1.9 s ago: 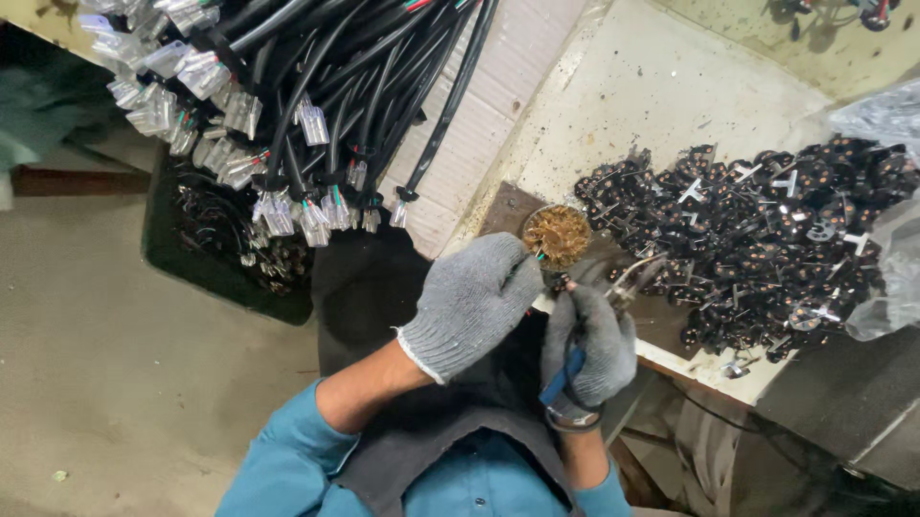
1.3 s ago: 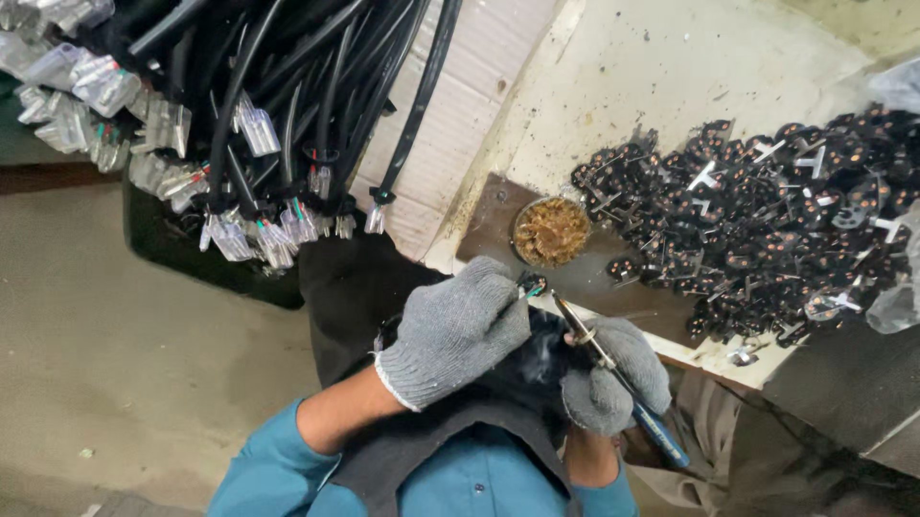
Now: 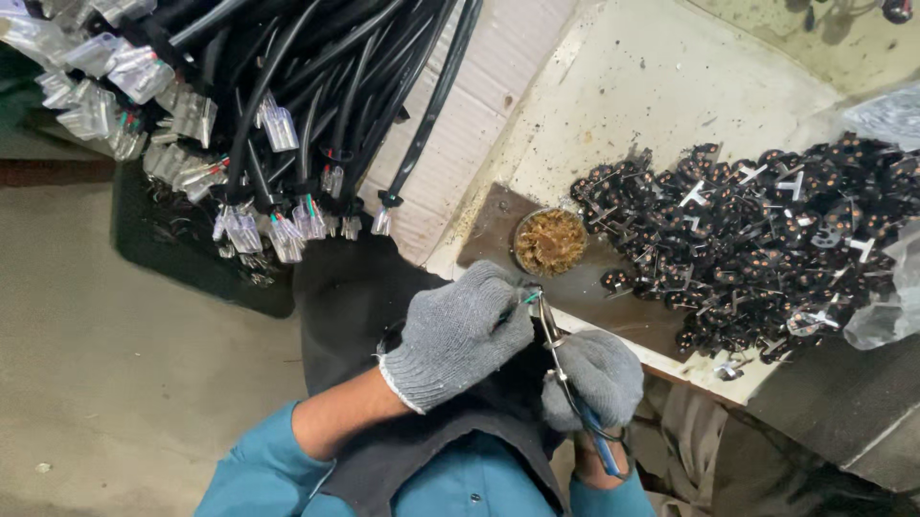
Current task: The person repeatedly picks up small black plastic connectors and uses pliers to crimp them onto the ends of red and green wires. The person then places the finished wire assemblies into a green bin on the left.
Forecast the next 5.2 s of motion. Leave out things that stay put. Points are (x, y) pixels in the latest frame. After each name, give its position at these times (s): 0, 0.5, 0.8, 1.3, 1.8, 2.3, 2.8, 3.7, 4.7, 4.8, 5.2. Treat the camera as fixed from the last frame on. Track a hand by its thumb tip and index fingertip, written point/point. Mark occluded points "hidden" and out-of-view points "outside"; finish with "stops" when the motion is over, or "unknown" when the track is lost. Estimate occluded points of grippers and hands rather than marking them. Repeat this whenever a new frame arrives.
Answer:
blue-handled soldering iron: (571, 392) (609, 380) (600, 382) (590, 382) (573, 387) (627, 378) (636, 368) (680, 438) (667, 369) (602, 366) (611, 358)
black cable with red and green wires: (526, 300) (528, 302) (529, 305) (524, 299) (524, 300) (526, 299) (528, 295) (517, 290) (530, 316) (536, 327) (545, 342)
small round black connector: (532, 293) (533, 293) (534, 296) (530, 291) (529, 292) (532, 290) (534, 288) (524, 284) (540, 305) (545, 314) (561, 326)
left hand: (528, 314)/(509, 307) (532, 318)/(511, 314) (533, 327)/(510, 319) (529, 311)/(510, 307) (529, 318)/(508, 315) (529, 313)/(509, 310) (531, 306)/(509, 309) (517, 300)/(495, 301) (524, 362)/(520, 337) (523, 360)/(517, 342) (530, 372)/(528, 347)
right hand: (551, 361)/(555, 349) (582, 372)/(580, 345) (569, 375)/(581, 347) (562, 357)/(567, 341) (555, 362)/(557, 348) (610, 374)/(603, 338) (620, 358)/(632, 323) (672, 422)/(685, 389) (578, 350)/(618, 339) (548, 363)/(616, 344) (548, 355)/(606, 328)

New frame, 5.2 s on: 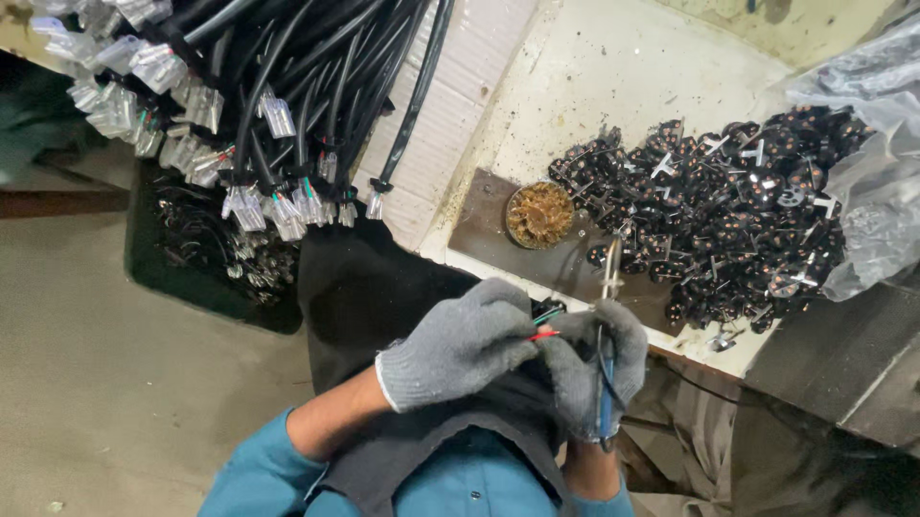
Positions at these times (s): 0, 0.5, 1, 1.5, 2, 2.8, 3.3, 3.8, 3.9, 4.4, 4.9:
blue-handled soldering iron: (607, 345) (616, 331) (558, 337) (550, 324) (552, 328) (554, 327) (606, 363) (574, 367) (575, 370) (580, 363) (595, 358)
black cable with red and green wires: (538, 326) (504, 252) (510, 288) (501, 263) (500, 257) (498, 289) (505, 290) (506, 290) (509, 285) (505, 291) (507, 295)
small round black connector: (552, 309) (520, 263) (524, 296) (519, 278) stops
left hand: (525, 355)/(522, 332) (513, 262)/(496, 260) (502, 297)/(498, 292) (507, 277)/(497, 265) (509, 267)/(494, 261) (520, 304)/(498, 285) (519, 290)/(499, 283) (526, 293)/(501, 294) (521, 295)/(504, 292) (524, 303)/(501, 298) (531, 301)/(500, 296)
right hand: (546, 346)/(600, 315) (573, 303)/(628, 302) (514, 317)/(536, 300) (515, 294)/(534, 287) (527, 290)/(541, 294) (527, 294)/(539, 294) (586, 331)/(584, 312) (558, 351)/(565, 332) (554, 351)/(561, 334) (556, 348)/(562, 327) (578, 344)/(579, 321)

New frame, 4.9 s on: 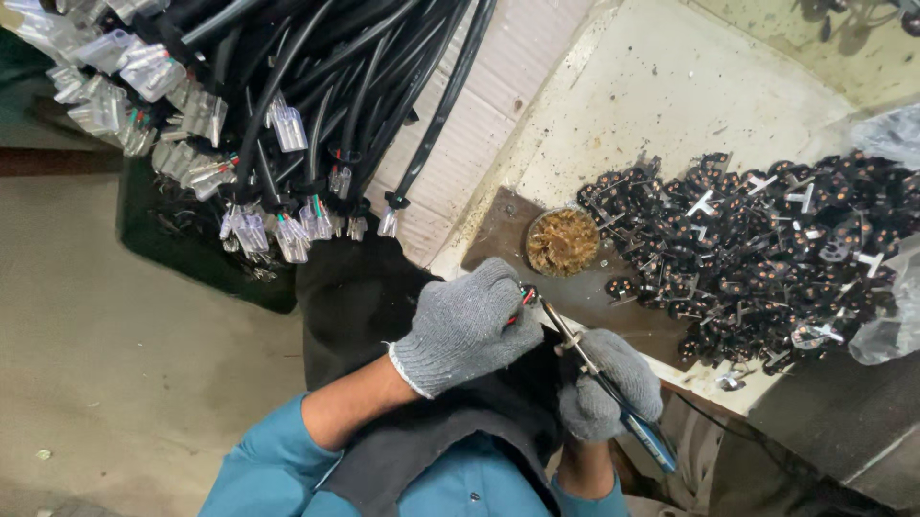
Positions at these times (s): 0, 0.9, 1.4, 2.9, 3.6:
blue-handled soldering iron: (601, 379) (581, 384) (587, 377) (651, 356) (598, 341)
black cable with red and green wires: (517, 309) (514, 310) (510, 307) (521, 295) (503, 287)
small round black connector: (528, 293) (523, 292) (521, 290) (534, 281) (516, 272)
small round black connector: (620, 289) (620, 289) (620, 289) (620, 289) (594, 293)
left hand: (541, 316)/(510, 309) (536, 322)/(509, 307) (531, 324)/(504, 313) (539, 297)/(512, 292) (520, 289)/(495, 282)
right hand: (585, 364)/(587, 338) (566, 362)/(570, 340) (565, 360)/(565, 340) (635, 341)/(672, 312) (586, 302)/(601, 289)

